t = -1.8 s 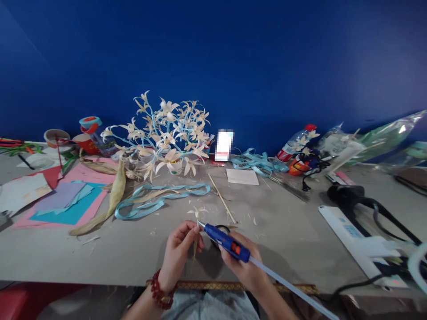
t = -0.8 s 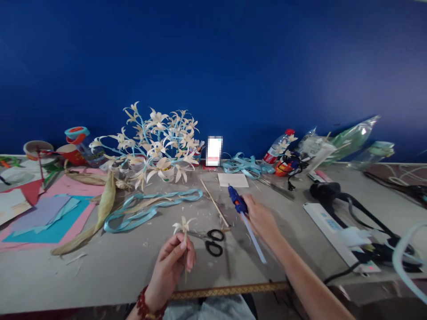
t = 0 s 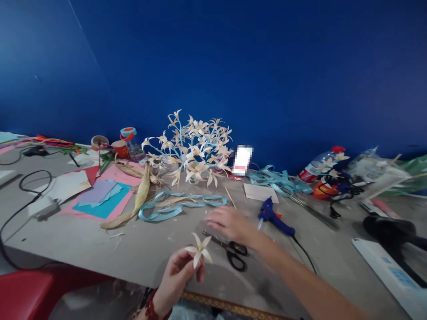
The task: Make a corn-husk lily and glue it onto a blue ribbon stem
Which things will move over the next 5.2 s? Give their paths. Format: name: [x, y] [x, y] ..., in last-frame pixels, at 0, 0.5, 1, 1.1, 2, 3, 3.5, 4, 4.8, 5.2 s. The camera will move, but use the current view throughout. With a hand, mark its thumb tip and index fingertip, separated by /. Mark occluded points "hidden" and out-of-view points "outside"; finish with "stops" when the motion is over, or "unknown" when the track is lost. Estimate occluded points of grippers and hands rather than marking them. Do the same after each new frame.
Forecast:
corn-husk lily with stem: [199, 250] [156, 236] [208, 229] [214, 230] [222, 237] [227, 241] [228, 241] [227, 241] [221, 237] [224, 240]
long light-blue ribbon: [179, 206] [175, 208] [192, 213] [193, 214] [197, 217] [198, 219] stops
left hand: [198, 257]/[199, 268] [163, 249]/[167, 258] [211, 245]/[212, 251] [216, 247]/[216, 253] [223, 252]/[223, 262] [226, 258]/[228, 267] [225, 256]/[226, 266] [225, 257]/[228, 267] [222, 254]/[222, 261] [225, 257]/[225, 263]
right hand: [211, 224]/[207, 223] [190, 215]/[188, 215] [241, 252]/[238, 254] [244, 254]/[243, 255] [227, 247]/[232, 250] [226, 246]/[231, 250] [223, 247]/[228, 245] [223, 247]/[226, 244] [226, 252]/[226, 253] [227, 252]/[229, 257]

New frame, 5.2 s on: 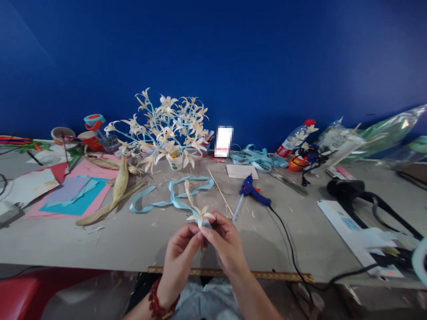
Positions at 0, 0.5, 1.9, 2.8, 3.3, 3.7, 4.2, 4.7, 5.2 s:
left hand: [201, 233]/[203, 237] [196, 225]/[195, 225] [193, 226]/[193, 222] [197, 224]/[193, 220] [201, 227]/[196, 217] [203, 227]/[198, 218] stops
right hand: [203, 227]/[205, 231] [201, 230]/[202, 234] [201, 226]/[203, 225] [205, 223]/[205, 223] [208, 223]/[207, 225] [208, 221]/[208, 223] [206, 219]/[206, 220] stops

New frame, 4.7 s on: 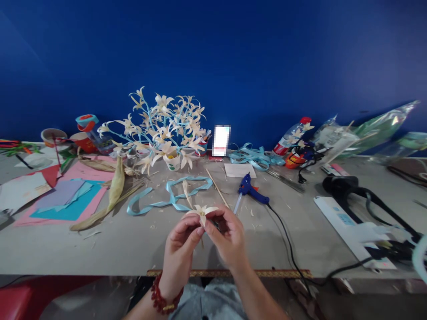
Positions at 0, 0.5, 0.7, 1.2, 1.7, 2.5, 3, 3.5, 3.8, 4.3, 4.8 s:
corn-husk lily with stem: [202, 214] [202, 214] [202, 213] [202, 214] [204, 213] [208, 215] [204, 217] [199, 218] [197, 219] [193, 220] [193, 220]
left hand: [201, 229]/[198, 220] [201, 227]/[200, 221] [202, 225]/[199, 218] [202, 224]/[200, 220] [204, 226]/[204, 223] [205, 227]/[207, 230] [205, 228]/[208, 229] [200, 221]/[197, 218] [198, 222]/[194, 220] [195, 222]/[197, 221] [195, 223]/[195, 219]
right hand: [205, 220]/[205, 219] [204, 221]/[205, 221] [205, 219]/[205, 221] [207, 220]/[208, 221] [208, 218]/[209, 223] [209, 222]/[211, 226] [209, 224]/[209, 224] [203, 223]/[203, 227] [202, 224]/[206, 228] [201, 225]/[203, 228] [200, 227]/[201, 232]

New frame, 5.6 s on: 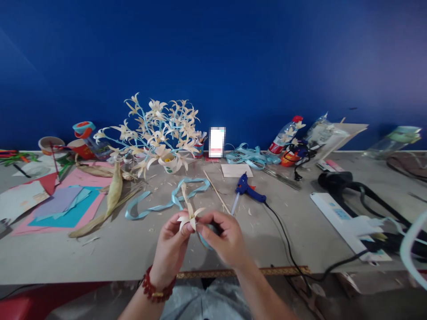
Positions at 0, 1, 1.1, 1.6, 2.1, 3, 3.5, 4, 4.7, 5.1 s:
corn-husk lily with stem: [191, 219] [189, 217] [190, 215] [189, 215] [189, 215] [188, 214] [189, 212] [189, 209] [189, 210] [186, 213]

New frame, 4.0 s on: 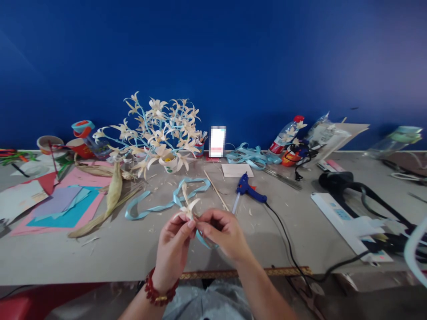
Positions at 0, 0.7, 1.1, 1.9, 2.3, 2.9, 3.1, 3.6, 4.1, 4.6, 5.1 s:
right hand: [197, 224]/[200, 229] [196, 224]/[200, 230] [195, 226]/[200, 229] [197, 228]/[202, 231] [196, 230]/[202, 231] [196, 232]/[201, 231] [195, 231]/[201, 230] [195, 230]/[205, 226] [196, 230]/[210, 228] stops

